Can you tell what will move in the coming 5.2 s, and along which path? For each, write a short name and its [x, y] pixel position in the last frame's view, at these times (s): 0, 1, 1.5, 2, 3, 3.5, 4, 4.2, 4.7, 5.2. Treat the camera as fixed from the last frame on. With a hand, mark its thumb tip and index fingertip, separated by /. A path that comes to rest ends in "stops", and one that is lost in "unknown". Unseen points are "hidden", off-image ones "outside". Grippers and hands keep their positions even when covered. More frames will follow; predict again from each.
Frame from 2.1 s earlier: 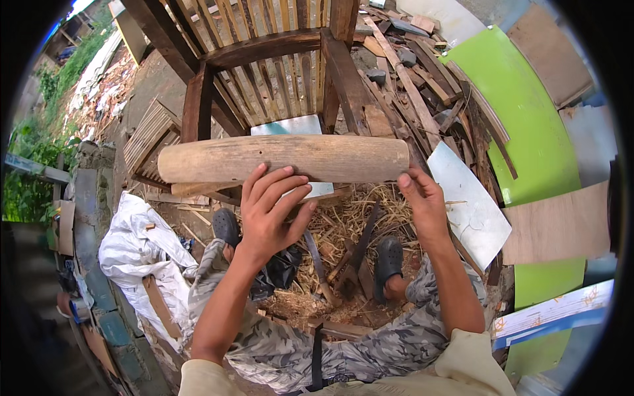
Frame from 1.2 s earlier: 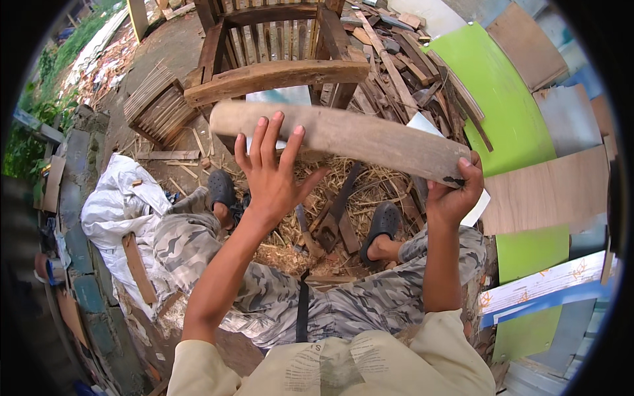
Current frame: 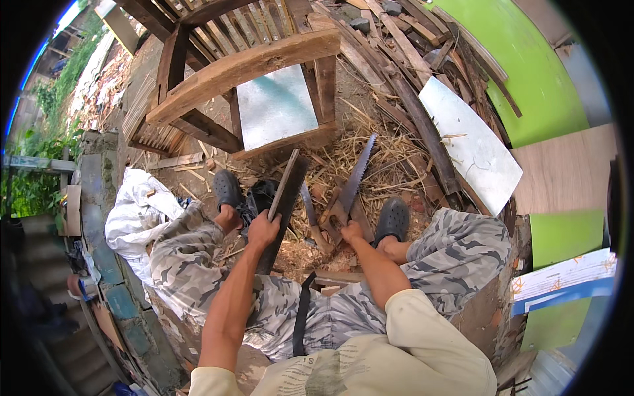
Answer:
split bamboo piece: [283, 206] [280, 206] [274, 197] [274, 191] [338, 181] [342, 186] [353, 180] [349, 182] [356, 189] [351, 196]
hand saw: [350, 190] [373, 172] stops
machete: [310, 211] [308, 204] [314, 191] [311, 196] [399, 145] [396, 138] [386, 122] [384, 120] [388, 119] [364, 120]
left hand: [279, 214]/[271, 215] [280, 208]/[275, 214] [275, 199]/[277, 200] [270, 204]/[273, 208] [328, 197]/[321, 185] [333, 199]/[327, 181] [341, 189]/[334, 173] [340, 185]/[334, 168] [347, 198]/[340, 175] [342, 192]/[338, 180]
right hand: [340, 226]/[345, 225] [310, 234]/[331, 220] [322, 216]/[338, 202] [311, 217]/[315, 205] [397, 192]/[402, 197] [389, 178]/[396, 186] [373, 178]/[380, 179] [369, 177]/[377, 177] [371, 180]/[377, 179] [364, 179]/[363, 177]

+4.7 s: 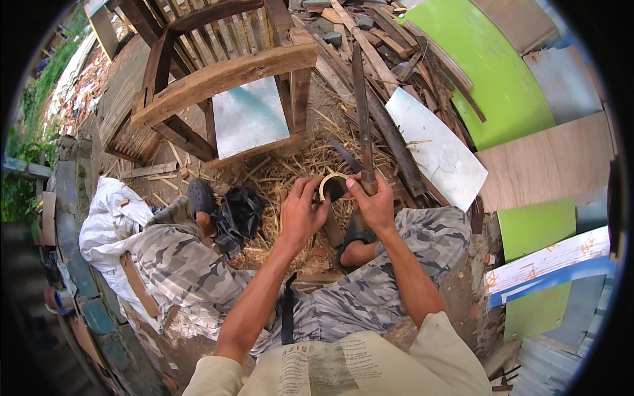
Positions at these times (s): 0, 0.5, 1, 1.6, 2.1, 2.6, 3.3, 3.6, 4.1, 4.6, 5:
split bamboo piece: [335, 188] [330, 195] [338, 191] [332, 196] [325, 192] [327, 191] [333, 187] [329, 198] stops
machete: [364, 125] [344, 128] [358, 142] [362, 133] [347, 127] [349, 132] [353, 133] [338, 173] [326, 191] stops
black plastic bag: [238, 216] [238, 216] [238, 216] [242, 211] [240, 202] [229, 199] [231, 191] stops
left hand: [327, 197]/[321, 176] [323, 191]/[318, 181] [332, 192]/[325, 185] [244, 213]/[215, 230] [218, 207]/[218, 208] [213, 199]/[202, 207] [325, 180]/[328, 176] [322, 191]/[326, 187] [323, 196]/[326, 191] stops
right hand: [349, 180]/[355, 179] [342, 179]/[342, 178] [352, 178]/[352, 176] [359, 172]/[359, 171] [344, 164]/[346, 162] [344, 163]/[346, 163] [343, 182]/[348, 182] [342, 236]/[349, 230] [335, 251]/[344, 243] stops

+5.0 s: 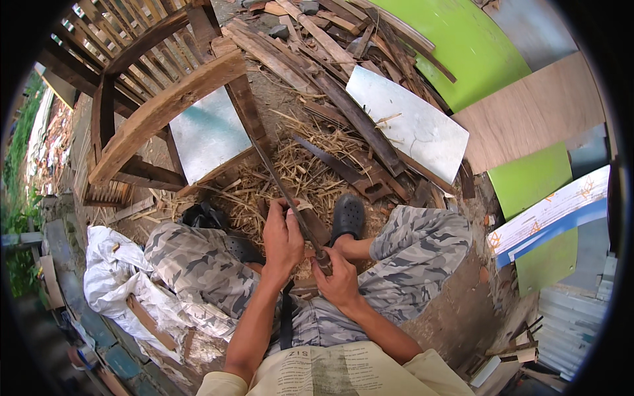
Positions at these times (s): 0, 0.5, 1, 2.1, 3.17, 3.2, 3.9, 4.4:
split bamboo piece: [295, 210] [296, 210] [296, 211] [290, 226] stops
machete: [289, 201] [289, 199] [289, 197] [308, 191] [316, 227] [317, 231] [310, 229] [305, 217]
left hand: [288, 212]/[293, 204] [290, 210]/[292, 206] [290, 208]/[291, 204] [258, 153]/[251, 139] [358, 166]/[392, 128] [364, 166]/[402, 126] [361, 176]/[402, 140] [304, 150]/[307, 107]

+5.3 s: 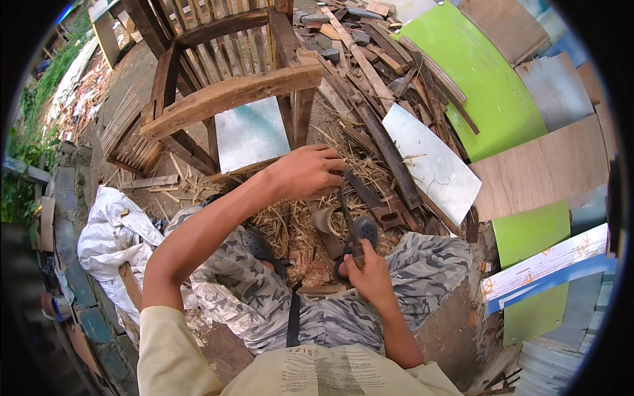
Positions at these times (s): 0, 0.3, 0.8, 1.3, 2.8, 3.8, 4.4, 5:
machete: [346, 213] [351, 232] [341, 219] [339, 200] [300, 189] [314, 185] [317, 204] [329, 209]
claw hammer with wooden handle: hidden hidden hidden hidden hidden [304, 280] [372, 235] [368, 206]
left hand: [332, 190]/[341, 182] [417, 187]/[438, 161] [353, 157]/[339, 130] [336, 247]/[345, 262] [282, 215]/[294, 246] [298, 210]/[308, 244] [305, 228]/[314, 256] [313, 246]/[318, 271]
right hand: [347, 257]/[355, 246] [347, 258]/[355, 252] [338, 252]/[348, 239] [356, 224]/[361, 206] [326, 227]/[326, 225] [298, 269]/[295, 264] [373, 244]/[375, 234] [373, 223]/[378, 206]

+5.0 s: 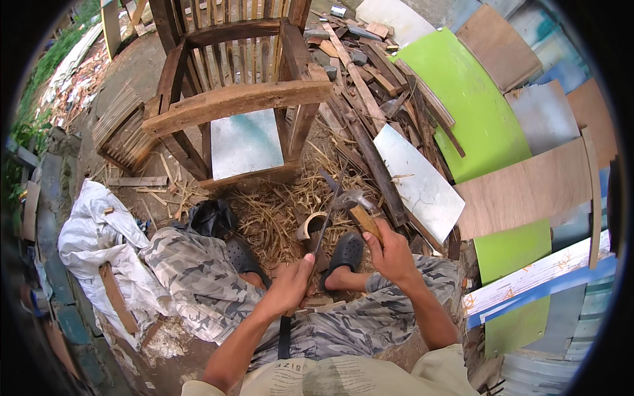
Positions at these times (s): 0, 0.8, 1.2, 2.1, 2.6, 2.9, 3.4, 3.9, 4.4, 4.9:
machete: [326, 220] [325, 224] [323, 217] [332, 218] [326, 227] [330, 210] [329, 213] [316, 220] [309, 223] [309, 227]
claw hammer with wooden handle: [364, 218] [360, 229] [421, 215] [411, 227] [352, 238] [403, 232] [380, 236] [403, 203] [382, 199] [386, 203]
left hand: [310, 255]/[312, 280] [311, 255]/[313, 278] [306, 251]/[310, 280] [313, 251]/[320, 276] [311, 246]/[314, 270] [309, 243]/[313, 269] [309, 245]/[310, 269] [313, 258]/[296, 266] [303, 263]/[286, 271] [303, 266]/[284, 274]
right hand: [368, 235]/[373, 218] [367, 243]/[373, 228] [387, 235]/[395, 217] [389, 241]/[397, 226] [351, 252]/[358, 244] [386, 247]/[392, 235] [366, 247]/[374, 234] [392, 221]/[396, 213] [379, 217]/[385, 206] [385, 223]/[389, 214]

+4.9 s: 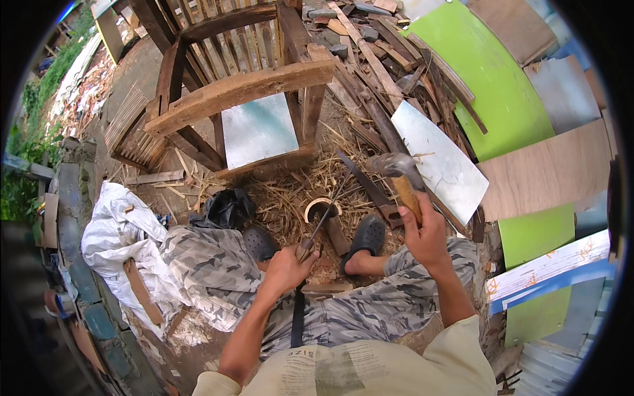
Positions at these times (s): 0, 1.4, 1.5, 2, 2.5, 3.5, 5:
machete: [326, 213] [331, 204] [326, 203] [327, 224] [321, 214] [326, 226] [333, 223]
claw hammer with wooden handle: [404, 188] [380, 213] [388, 212] [378, 208] [372, 208] [369, 205] [375, 206]
left hand: [320, 254]/[302, 261] [326, 245]/[312, 254] [320, 242]/[307, 252] [323, 250]/[309, 256] [320, 242]/[308, 249] [319, 245]/[306, 249] [331, 244]/[316, 247]
right hand: [403, 209]/[407, 199] [385, 227]/[390, 220] [390, 226]/[396, 219] [377, 222]/[385, 215] [375, 221]/[382, 216] stops

